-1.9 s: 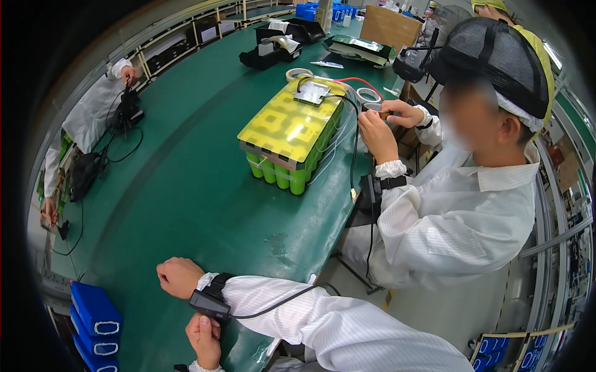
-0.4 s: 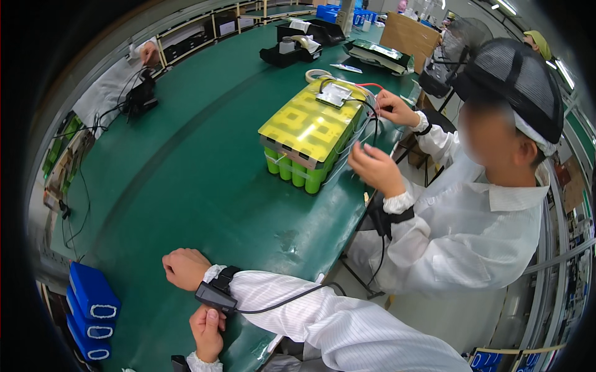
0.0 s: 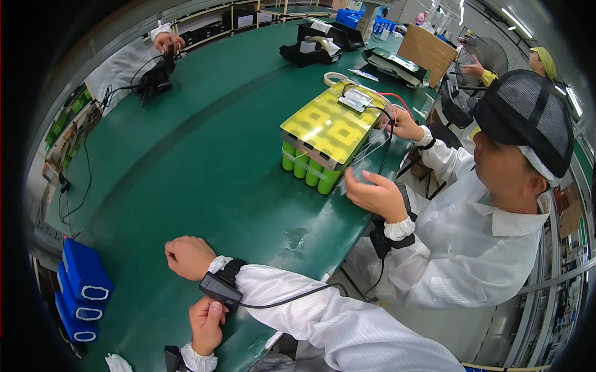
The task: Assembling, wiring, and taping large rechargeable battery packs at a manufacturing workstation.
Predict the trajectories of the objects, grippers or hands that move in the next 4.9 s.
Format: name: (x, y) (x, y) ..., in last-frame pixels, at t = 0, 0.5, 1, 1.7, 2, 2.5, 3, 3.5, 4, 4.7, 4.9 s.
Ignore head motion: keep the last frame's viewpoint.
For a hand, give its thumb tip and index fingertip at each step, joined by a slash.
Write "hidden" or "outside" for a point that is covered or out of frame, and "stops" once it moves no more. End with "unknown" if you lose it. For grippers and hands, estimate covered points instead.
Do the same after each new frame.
left hand: (215, 302)/(223, 313) (216, 302)/(223, 313) (216, 302)/(223, 313) (217, 301)/(223, 310) (215, 299)/(220, 310) (220, 297)/(223, 306) (223, 298)/(224, 307) (217, 304)/(219, 295) (220, 305)/(224, 308) stops
right hand: (174, 257)/(176, 258) (173, 257)/(175, 257) (172, 257)/(174, 257) (172, 254)/(173, 254) (281, 200)/(283, 196) (342, 177)/(366, 149) (288, 229)/(283, 221) (169, 303)/(171, 302) (171, 286)/(175, 285) stops

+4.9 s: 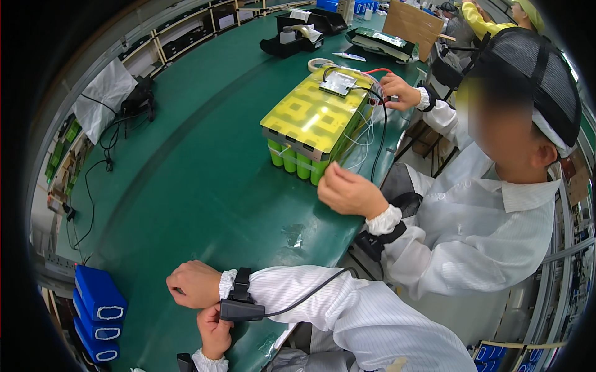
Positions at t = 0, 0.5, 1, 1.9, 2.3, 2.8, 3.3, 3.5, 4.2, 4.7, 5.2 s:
left hand: (228, 313)/(232, 313) (229, 313)/(232, 315) (231, 311)/(231, 317) (237, 312)/(236, 315) (235, 311)/(235, 312) (234, 311)/(235, 313) (233, 311)/(234, 312) (233, 311)/(234, 312) (228, 312)/(229, 312) (216, 313)/(217, 313) (222, 312)/(223, 311)
right hand: (178, 292)/(182, 292) (179, 291)/(183, 292) (180, 289)/(184, 290) (184, 287)/(188, 287) (184, 287)/(189, 288) (185, 286)/(189, 287) (184, 285)/(188, 288) (184, 285)/(188, 287) (183, 286)/(187, 288) (231, 252)/(232, 248) (315, 193)/(316, 193)

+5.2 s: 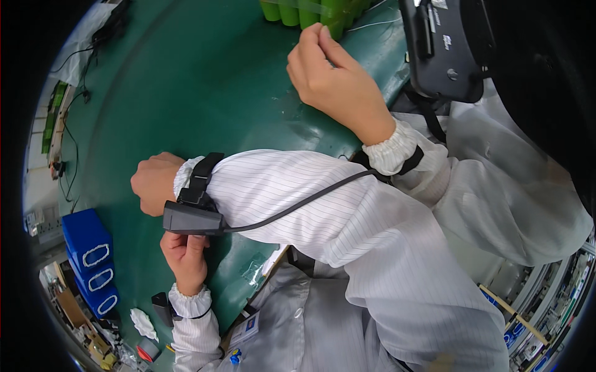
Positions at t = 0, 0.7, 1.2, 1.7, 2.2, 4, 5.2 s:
left hand: (194, 228)/(198, 225) (197, 229)/(200, 227) (200, 228)/(203, 227) (206, 225)/(209, 226) (209, 225)/(211, 225) (202, 225)/(202, 220) (204, 224)/(203, 224)
right hand: (324, 46)/(326, 47) (299, 51)/(303, 48) (152, 198)/(159, 198) (156, 198)/(162, 196) (155, 196)/(160, 197) stops

